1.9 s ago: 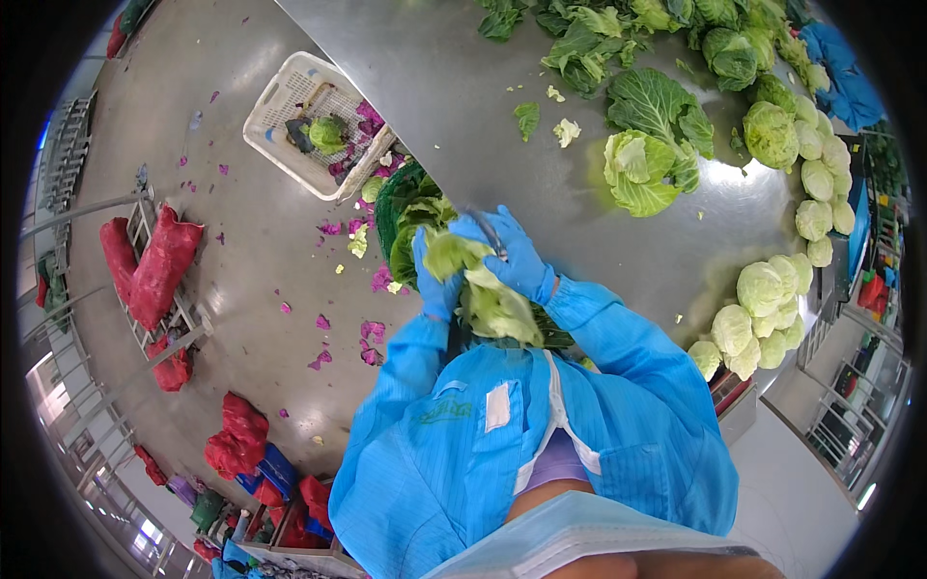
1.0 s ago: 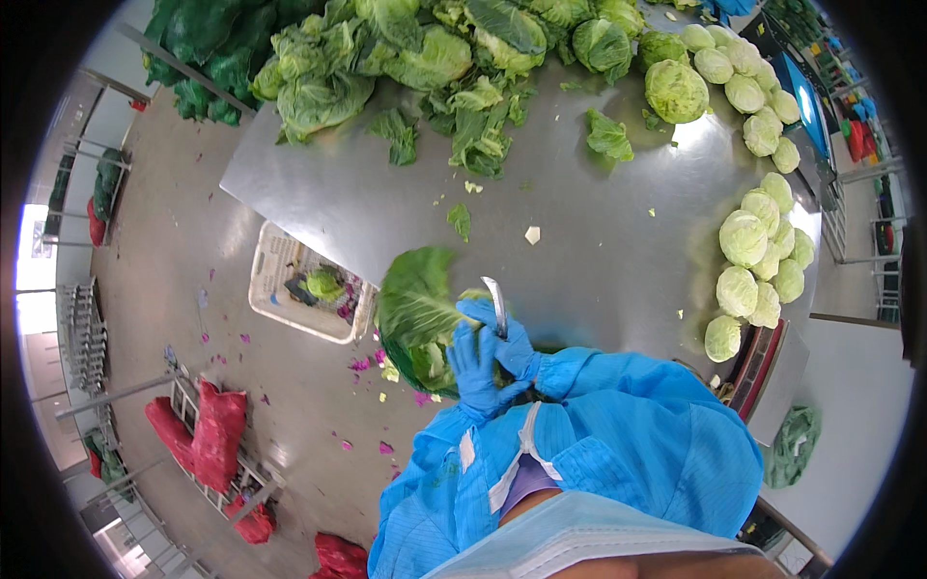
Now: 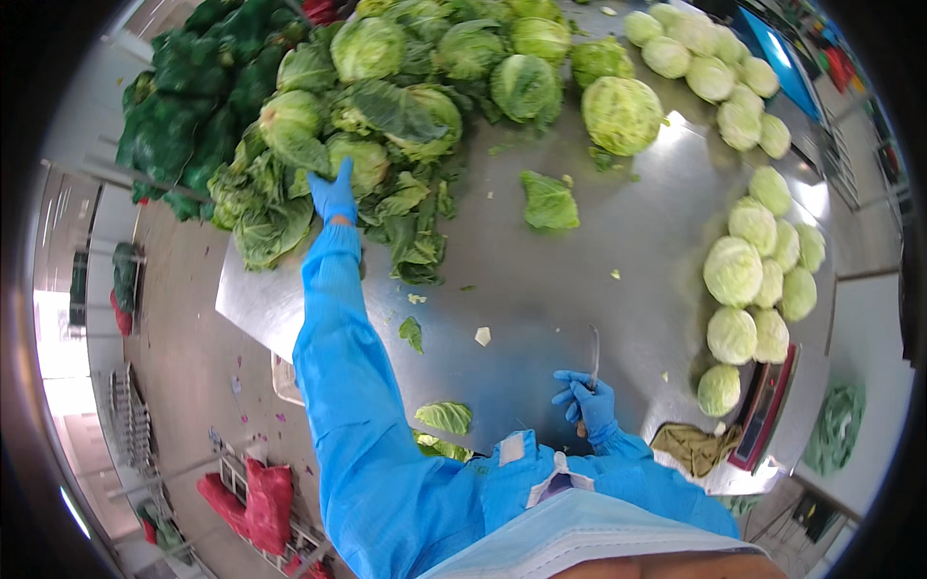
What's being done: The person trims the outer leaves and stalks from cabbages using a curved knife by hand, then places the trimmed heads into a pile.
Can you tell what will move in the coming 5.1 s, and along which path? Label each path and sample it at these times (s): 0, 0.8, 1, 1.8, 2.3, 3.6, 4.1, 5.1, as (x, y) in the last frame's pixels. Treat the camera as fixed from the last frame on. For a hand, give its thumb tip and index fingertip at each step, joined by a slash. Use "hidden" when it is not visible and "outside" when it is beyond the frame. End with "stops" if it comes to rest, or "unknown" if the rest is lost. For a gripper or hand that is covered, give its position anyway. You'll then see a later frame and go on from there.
curved knife: (592, 373) (578, 322) (517, 253) hidden hidden (505, 397) (491, 373) (520, 421)
green cabbage head: (356, 164) (364, 211) (373, 209) (469, 401) (476, 430) (465, 410) (475, 424) (495, 432)
dark green outer leaves: (413, 224) (413, 224) (423, 233) (451, 338) (454, 303) (454, 317) stops
left hand: (347, 159)/(308, 171) (360, 227)/(305, 226) (362, 193)/(347, 179) (495, 405)/(478, 373) (503, 441)/(477, 417) (474, 422)/(441, 395) (476, 429)/(446, 411) (511, 447)/(442, 422)
right hand: (574, 383)/(562, 377) (560, 339)/(550, 333) (495, 267)/(494, 253) (499, 397)/(500, 345) (497, 318)/(502, 302) (521, 406)/(523, 397) (500, 393)/(501, 390) (538, 445)/(552, 402)

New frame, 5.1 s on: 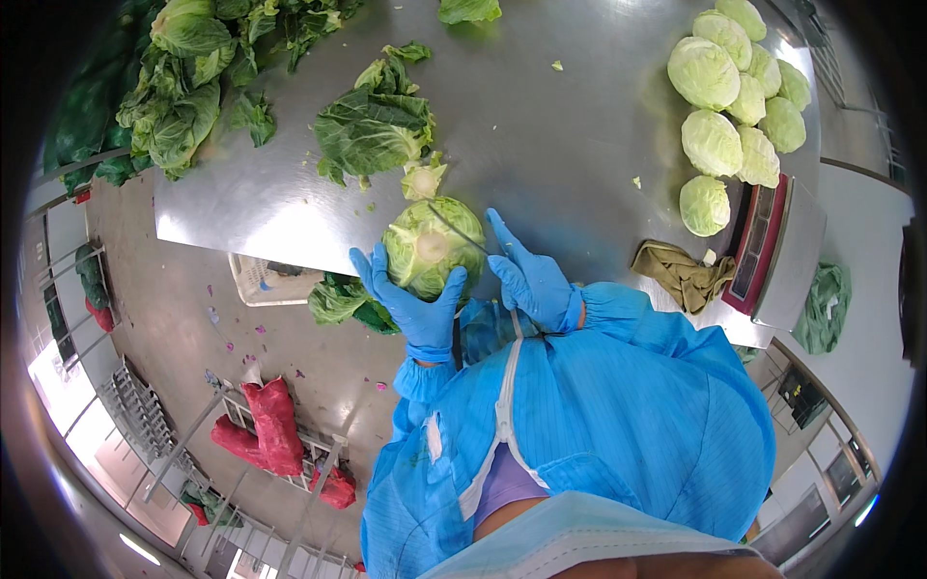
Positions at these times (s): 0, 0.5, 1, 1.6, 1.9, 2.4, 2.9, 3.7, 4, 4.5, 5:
curved knife: (466, 236) (470, 231) (501, 103) (440, 252) (440, 243) (436, 244) (435, 219) (489, 206) (517, 201) (465, 220) (434, 219)
green cabbage head: (433, 248) (450, 248) (436, 260) (433, 257) (436, 251) (433, 254) (442, 256) (432, 272) (445, 247) (437, 226) (428, 214)
left hand: (460, 270)/(371, 247) (499, 266)/(410, 248) (458, 295)/(393, 243) (467, 300)/(392, 235) (474, 292)/(393, 231) (477, 292)/(393, 236) (476, 287)/(393, 230) (470, 299)/(380, 283) (453, 296)/(429, 203) (465, 245)/(386, 209) (459, 240)/(386, 188)
right hand: (490, 263)/(504, 213) (487, 255)/(503, 202) (513, 124)/(504, 122) (466, 261)/(448, 202) (464, 255)/(443, 203) (466, 253)/(435, 206) (466, 234)/(439, 199) (445, 111)/(462, 93) (477, 219)/(481, 137) (486, 240)/(481, 190) (460, 235)/(442, 175)

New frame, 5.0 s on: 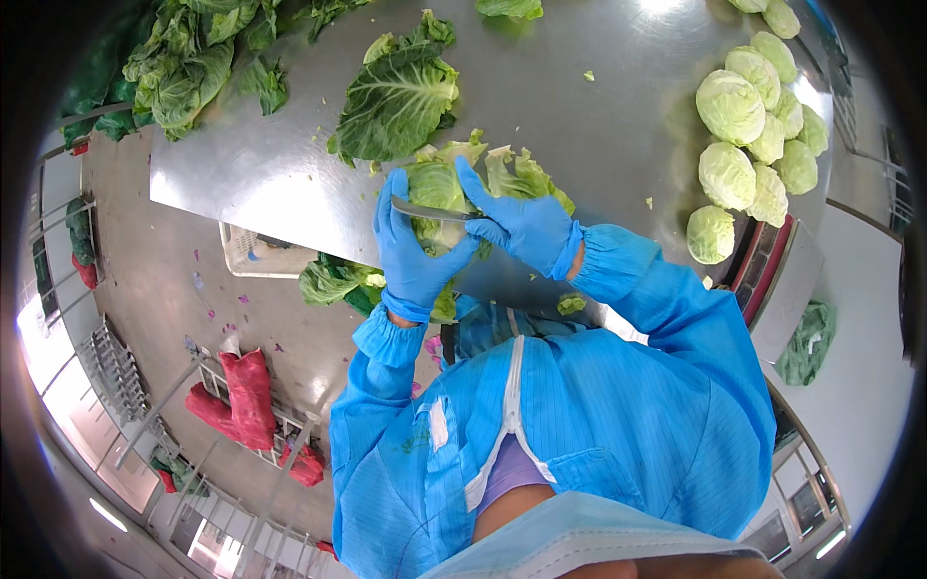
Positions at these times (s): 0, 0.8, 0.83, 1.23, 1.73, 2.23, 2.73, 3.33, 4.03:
curved knife: (446, 214) (461, 198) (464, 195) (459, 196) (448, 185) hidden hidden (493, 201) (449, 192)
green cabbage head: (440, 208) (440, 201) (441, 197) (447, 196) (442, 199) (451, 236) (428, 217) (439, 205) (413, 200)
round pale cabbage leaf: hidden hidden hidden hidden hidden (484, 129) (522, 104) stops
left hand: (468, 239)/(401, 177) (457, 232)/(401, 168) (466, 230)/(405, 168) (482, 225)/(408, 171) (481, 220)/(401, 176) (474, 280)/(408, 226) (462, 251)/(361, 222) (474, 238)/(385, 193) (424, 221)/(375, 205)
right hand: (471, 235)/(460, 171) (475, 220)/(470, 164) (478, 218)/(475, 161) (482, 220)/(490, 155) (473, 204)/(468, 154) (518, 108)/(513, 123) (461, 235)/(482, 172) (478, 208)/(487, 167) (453, 226)/(451, 187)

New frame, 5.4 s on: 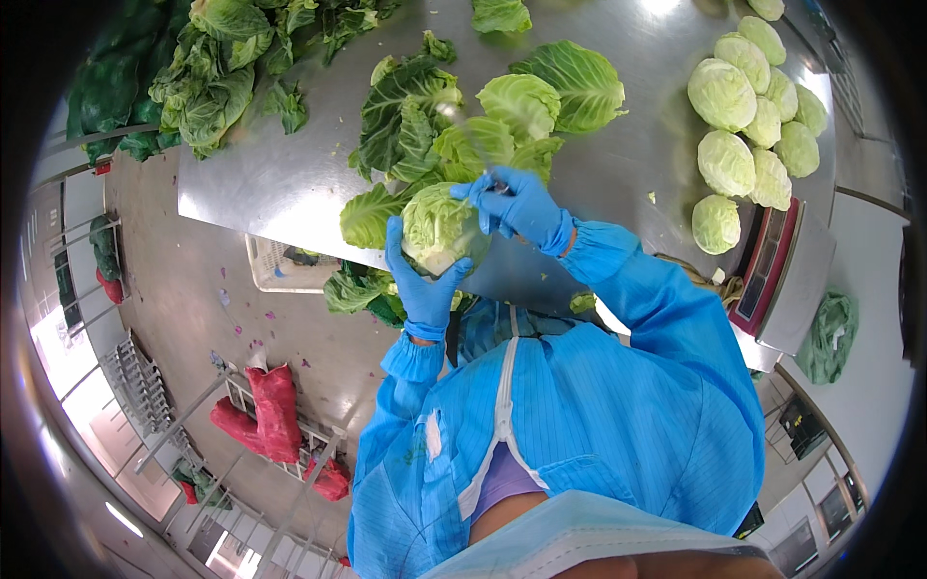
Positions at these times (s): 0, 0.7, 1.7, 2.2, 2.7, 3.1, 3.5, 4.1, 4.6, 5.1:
curved knife: (485, 166) hidden (452, 203) (456, 205) (448, 200) (438, 197) (461, 176) (450, 189) (443, 199) (522, 169)
green cabbage head: (440, 227) (440, 225) (445, 203) (443, 203) (441, 198) (436, 199) (448, 205) (431, 227) (446, 235) (432, 249)
left hand: (467, 264)/(398, 225) (463, 256)/(379, 225) (483, 235)/(411, 187) (479, 238)/(403, 188) (478, 233)/(405, 184) (480, 231)/(401, 186) (491, 231)/(412, 186) (460, 248)/(383, 205) (484, 253)/(406, 218) (470, 274)/(390, 241)
right hand: (471, 197)/(473, 200) (540, 177)/(539, 151) (470, 229)/(478, 169) (480, 220)/(486, 164) (467, 218)/(473, 160) (461, 215)/(464, 157) (473, 197)/(472, 147) (495, 144)/(490, 136) (460, 223)/(451, 183) (498, 190)/(492, 201)

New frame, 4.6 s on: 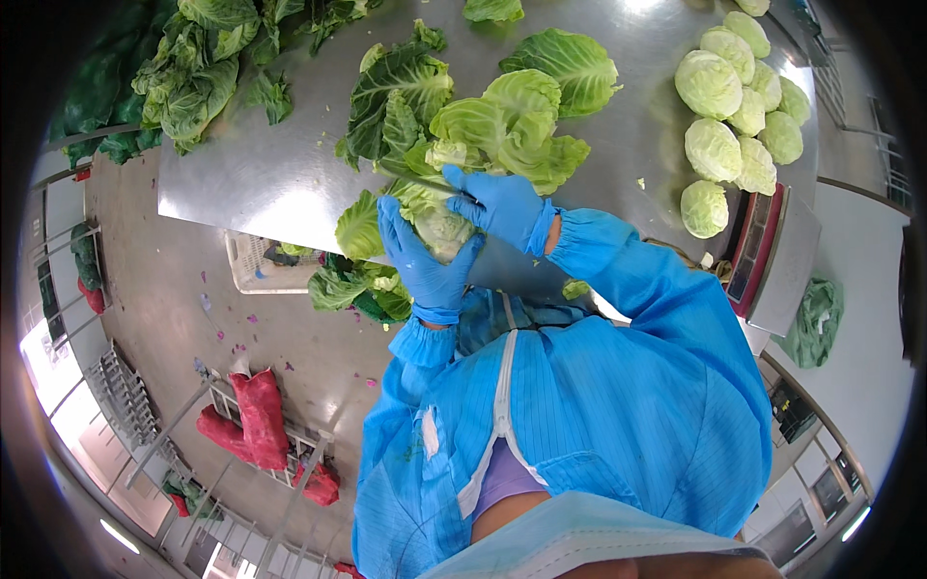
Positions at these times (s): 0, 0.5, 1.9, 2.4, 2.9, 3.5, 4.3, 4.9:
curved knife: (435, 184) (514, 154) (458, 227) (433, 208) (458, 159) (458, 166) (450, 213) (511, 132)
green cabbage head: (439, 220) (424, 236) (420, 253) (433, 259) (441, 254) (454, 259) (434, 267) (399, 265)
left hand: (477, 239)/(398, 204) (463, 260)/(381, 228) (451, 292)/(369, 253) (461, 280)/(379, 255) (471, 284)/(391, 248) (489, 282)/(415, 244) (462, 295)/(382, 265) (387, 291)/(365, 268)
right hand: (452, 209)/(443, 167) (491, 175)/(485, 186) (448, 251)/(441, 193) (449, 243)/(437, 207) (456, 180)/(458, 170) (451, 196)/(462, 197) (447, 243)/(449, 187) (496, 149)/(507, 144)

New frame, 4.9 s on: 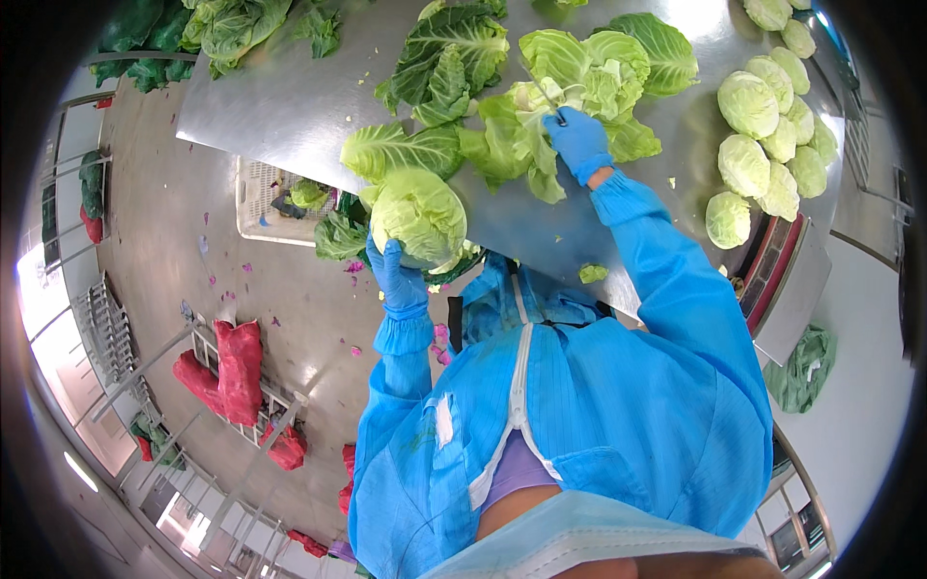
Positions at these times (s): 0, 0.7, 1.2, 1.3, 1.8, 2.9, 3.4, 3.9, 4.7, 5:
curved knife: (553, 109) (501, 95) (608, 98) (599, 110) (550, 174) (554, 183) (501, 187) (550, 165) (525, 134) (549, 143)
green cabbage head: (419, 219) (493, 175) (443, 189) (457, 187) (445, 194) (427, 191) (438, 193) (457, 197) (489, 191) (484, 198)
left hand: (402, 241)/(382, 218) (514, 214)/(471, 126) (439, 203)/(390, 186) (464, 203)/(399, 182) (449, 212)/(395, 183) (384, 203)/(392, 185) (414, 215)/(400, 197) (459, 214)/(410, 183) (524, 227)/(446, 178) (513, 241)/(432, 189)
right hand: (537, 122)/(546, 120) (487, 109)/(502, 117) (571, 103)/(582, 90) (521, 144)/(536, 97) (541, 183)/(541, 182) (535, 205)/(531, 204) (475, 200)/(487, 180) (523, 171)/(527, 165) (519, 155)/(519, 151) (523, 151)/(521, 160)

